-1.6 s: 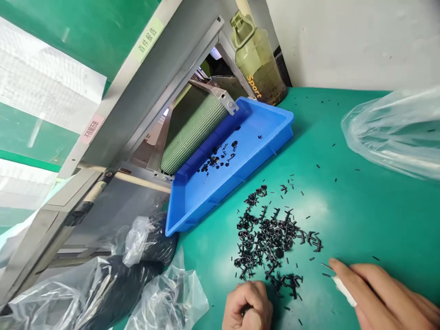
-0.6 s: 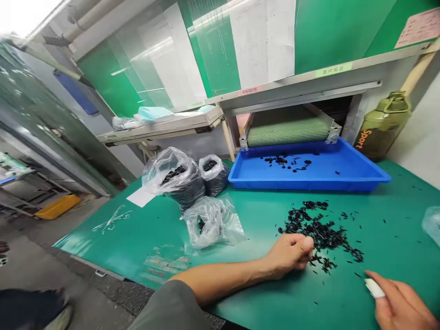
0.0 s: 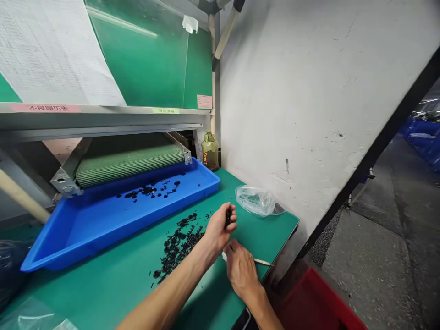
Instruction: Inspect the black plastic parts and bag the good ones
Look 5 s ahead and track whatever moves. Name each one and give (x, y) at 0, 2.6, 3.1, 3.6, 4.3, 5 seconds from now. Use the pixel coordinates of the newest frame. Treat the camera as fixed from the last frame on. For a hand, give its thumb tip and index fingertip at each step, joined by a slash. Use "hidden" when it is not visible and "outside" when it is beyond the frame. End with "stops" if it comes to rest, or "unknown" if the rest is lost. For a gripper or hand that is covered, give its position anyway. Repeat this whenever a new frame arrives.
white pen-shaped trimming tool: (256, 260) (261, 266) (259, 267) (247, 258) (248, 255) (249, 251)
clear plastic bag with a few black parts: (34, 320) outside outside outside stops
pile of black plastic parts and scraps: (180, 246) (180, 246) (180, 246) (180, 246) (194, 251) (198, 254)
left hand: (234, 203)/(234, 210) outside outside outside (180, 240)/(190, 230) (193, 236)/(196, 231)
right hand: (231, 253)/(224, 253) (234, 258)/(226, 254) (231, 257)/(223, 251) (220, 248)/(215, 250) (224, 247)/(218, 241) (227, 241)/(220, 241)

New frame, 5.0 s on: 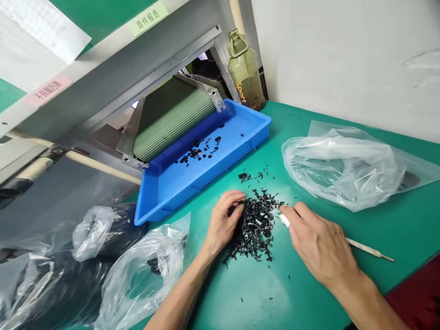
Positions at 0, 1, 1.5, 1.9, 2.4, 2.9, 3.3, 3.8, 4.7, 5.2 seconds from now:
white pen-shaped trimming tool: (351, 242) (314, 293) (335, 315) (320, 315) (321, 310) (319, 327) (330, 278) (323, 286) (308, 301) (306, 298)
pile of black plastic parts and scraps: (254, 226) (257, 213) stops
small round black plastic part: hidden (217, 240) (238, 265) (242, 263) (242, 268) (246, 266) hidden hidden hidden hidden
left hand: (243, 205)/(247, 198) (216, 245)/(218, 232) (243, 279)/(239, 263) (243, 271)/(242, 254) (246, 277)/(250, 261) (245, 268)/(255, 262) (242, 257)/(251, 256) (221, 258)/(238, 245) (229, 251)/(243, 242) (231, 257)/(242, 248)
right hand: (297, 217)/(284, 213) (266, 271)/(245, 260) (279, 271)/(259, 253) (267, 282)/(251, 263) (267, 281)/(253, 266) (262, 275)/(255, 274) (266, 230)/(256, 223) (248, 245)/(243, 236) (258, 268)/(241, 255) (254, 270)/(240, 257)

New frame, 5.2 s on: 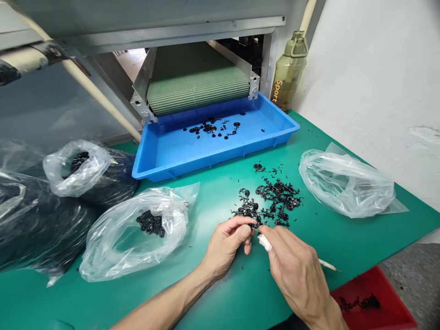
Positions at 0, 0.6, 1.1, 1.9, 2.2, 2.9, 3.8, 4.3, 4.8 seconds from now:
white pen-shaped trimming tool: (322, 262) (313, 266) (309, 268) (312, 241) (313, 234) (322, 263) (319, 269) (291, 210) (297, 223)
left hand: (250, 227)/(256, 224) (255, 228)/(255, 224) (254, 228)/(251, 221) (257, 228)/(260, 227) (244, 215)/(248, 220) (249, 222)/(252, 215) (253, 221)/(254, 215) (249, 219)/(248, 216) (252, 223)/(256, 214)
right hand: (273, 240)/(258, 229) (262, 237)/(254, 232) (263, 236)/(254, 224) (278, 233)/(270, 242) (270, 207)/(259, 201) (274, 229)/(258, 215) (269, 229)/(262, 236) (253, 193)/(247, 194) (264, 220)/(254, 218)

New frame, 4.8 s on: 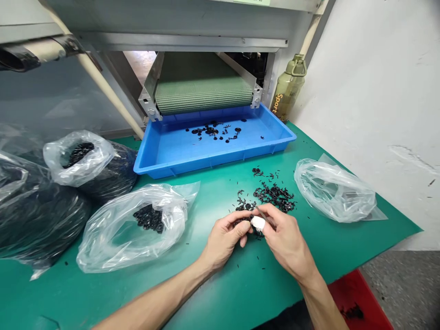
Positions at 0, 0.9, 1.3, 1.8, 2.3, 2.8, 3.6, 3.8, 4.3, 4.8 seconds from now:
white pen-shaped trimming tool: (291, 224) (307, 255) (306, 265) (293, 224) (301, 236) (311, 252) (305, 264) (305, 266) (307, 259) (306, 266)
left hand: (251, 221)/(254, 215) (252, 223)/(251, 215) (251, 222)/(252, 219) (248, 217)/(248, 215) (250, 220)/(249, 217) (246, 217)/(250, 212) (247, 218)/(247, 209) (248, 220)/(248, 213) (249, 220)/(245, 216) (249, 220)/(249, 217)
right hand: (262, 220)/(253, 217) (264, 233)/(254, 220) (263, 233)/(254, 239) (258, 206)/(248, 205) (269, 216)/(257, 215) (271, 229)/(256, 217) (264, 235)/(250, 220) (265, 234)/(251, 224) (262, 230)/(253, 220) (265, 234)/(254, 221)

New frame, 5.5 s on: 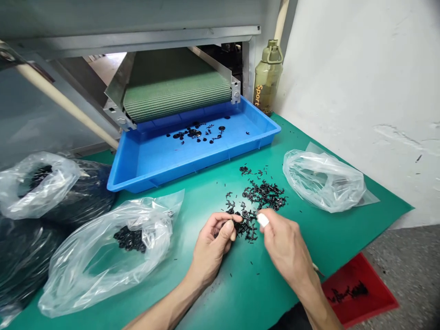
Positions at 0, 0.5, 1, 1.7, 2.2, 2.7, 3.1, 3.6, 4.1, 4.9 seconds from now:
white pen-shaped trimming tool: (314, 266) (314, 246) (309, 255) (298, 270) (316, 266) (330, 263) (322, 269) (309, 278) (311, 279) (306, 273)
left hand: (233, 222)/(234, 219) (231, 221)/(237, 224) (231, 223)/(239, 224) (237, 227)/(239, 218) (236, 224)/(240, 222) (230, 218)/(233, 226) (245, 231)/(247, 227) (243, 231)/(244, 227) (241, 230)/(244, 222) (241, 235)/(237, 232)
right hand: (269, 222)/(258, 222) (270, 213)/(257, 208) (254, 231)/(236, 228) (252, 238)/(244, 226) (263, 232)/(252, 237) (282, 222)/(269, 216) (261, 235)/(243, 235) (262, 248)/(248, 233) (266, 248)/(250, 233) (262, 249)/(244, 237)

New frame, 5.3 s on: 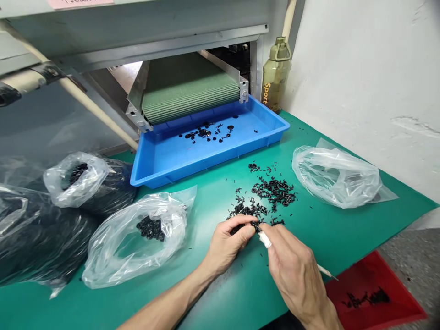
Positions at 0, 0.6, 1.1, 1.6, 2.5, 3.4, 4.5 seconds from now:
white pen-shaped trimming tool: (320, 268) (317, 264) (330, 253) (340, 244) (321, 270) (333, 272) hidden
left hand: (254, 227)/(256, 222) (257, 228)/(261, 222) (255, 228)/(260, 222) (247, 218)/(250, 225) (248, 218)/(255, 217) (252, 223)/(252, 219) (248, 217)/(247, 217)
right hand: (273, 239)/(259, 227) (269, 240)/(258, 226) (281, 225)/(271, 226) (293, 207)/(282, 199) (275, 235)/(260, 221) (279, 238)/(263, 227) (274, 226)/(261, 223)

